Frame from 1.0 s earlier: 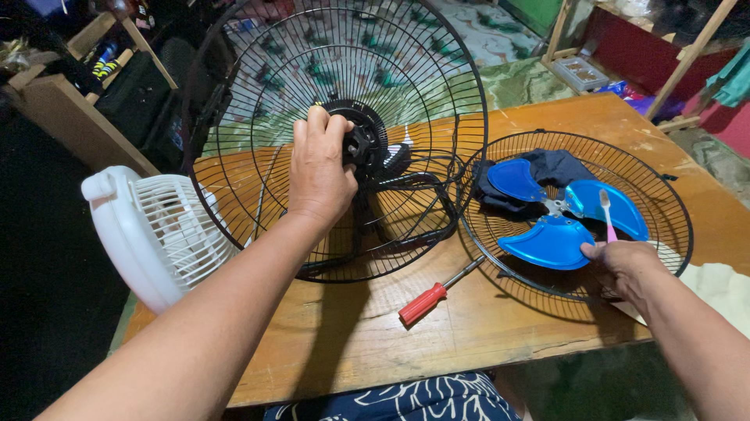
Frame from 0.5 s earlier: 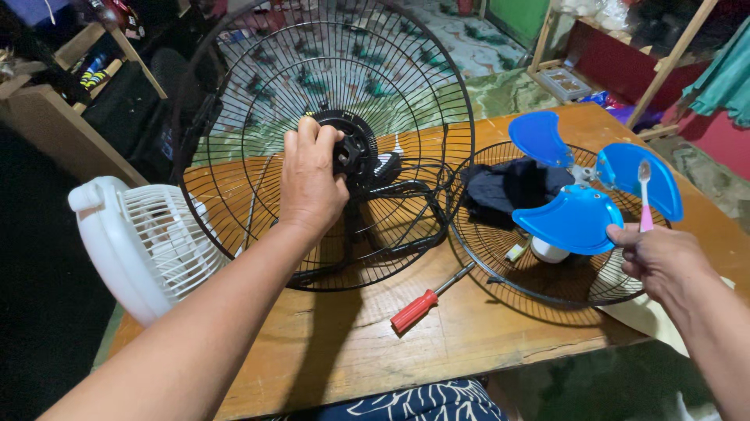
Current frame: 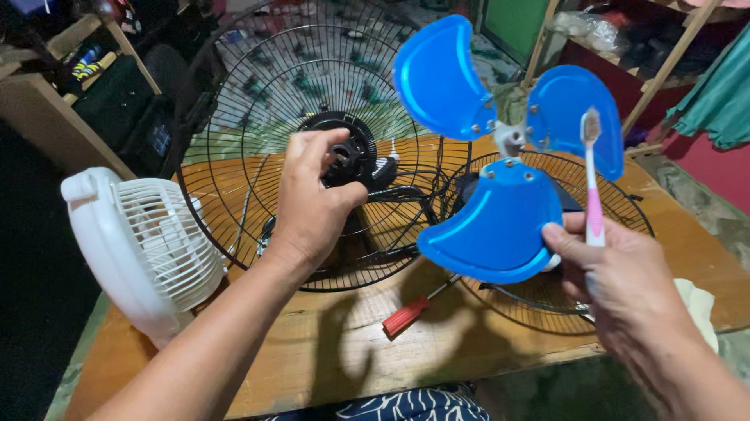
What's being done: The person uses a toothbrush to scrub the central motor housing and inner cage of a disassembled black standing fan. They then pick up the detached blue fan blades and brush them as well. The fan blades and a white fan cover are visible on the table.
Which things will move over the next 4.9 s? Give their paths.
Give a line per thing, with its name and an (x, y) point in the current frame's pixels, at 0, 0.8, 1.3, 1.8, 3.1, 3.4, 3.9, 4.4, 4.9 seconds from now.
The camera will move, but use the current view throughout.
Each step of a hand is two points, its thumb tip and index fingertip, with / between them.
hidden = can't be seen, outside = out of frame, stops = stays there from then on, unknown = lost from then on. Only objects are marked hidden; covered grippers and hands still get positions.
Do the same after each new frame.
blue three-blade fan propeller: (510, 139) (390, 185) (345, 187) (267, 192) (279, 202) (290, 207) (349, 203) (341, 212) (321, 210)
pink and white toothbrush: (593, 196) (479, 224) (489, 223) (418, 262) (397, 226) (411, 218) (485, 184) (470, 185) (412, 186)
black fan with wire cage: (339, 153) (339, 153) (339, 153) (339, 153) (327, 141) (327, 142) stops
left hand: (360, 190)/(347, 141) (374, 180)/(394, 173) (330, 175)/(344, 172) (281, 190)/(278, 177) (284, 197)/(283, 187) (296, 203)/(297, 192) (357, 204)/(355, 190) (348, 212)/(346, 196) (325, 208)/(326, 196)
right hand: (549, 230)/(553, 230) (450, 272)/(452, 268) (464, 260)/(473, 281) (420, 291)/(420, 292) (365, 269)/(374, 253) (383, 261)/(392, 251) (499, 207)/(485, 214) (470, 208)/(473, 198) (428, 207)/(442, 207)

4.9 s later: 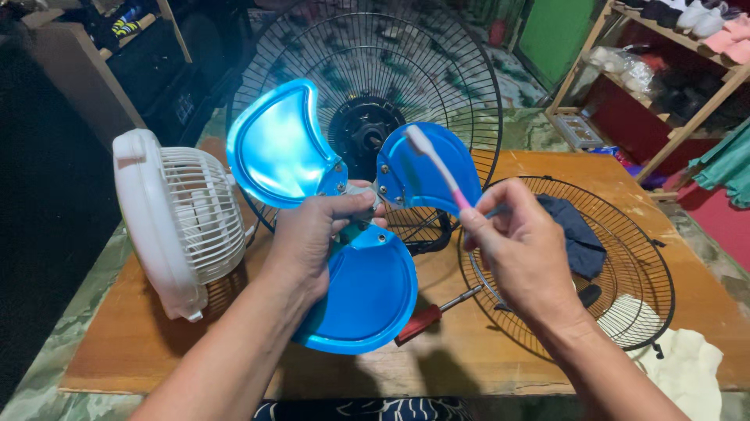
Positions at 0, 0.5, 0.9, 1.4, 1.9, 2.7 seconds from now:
blue three-blade fan propeller: (362, 200) (361, 193) (376, 180) (405, 184) (407, 192) (396, 200)
pink and white toothbrush: (456, 192) (461, 190) (485, 195) (511, 205) (474, 224) (469, 204)
left hand: (369, 199)/(368, 187) (369, 194)/(367, 184) (382, 176)/(383, 171) (414, 181)/(412, 173) (416, 188)/(416, 181) (403, 201)/(397, 188)
right hand: (468, 215)/(482, 218) (468, 215)/(480, 223) (499, 223)/(507, 226) (522, 229)/(536, 236) (498, 257)/(504, 259) (480, 236)/(492, 246)

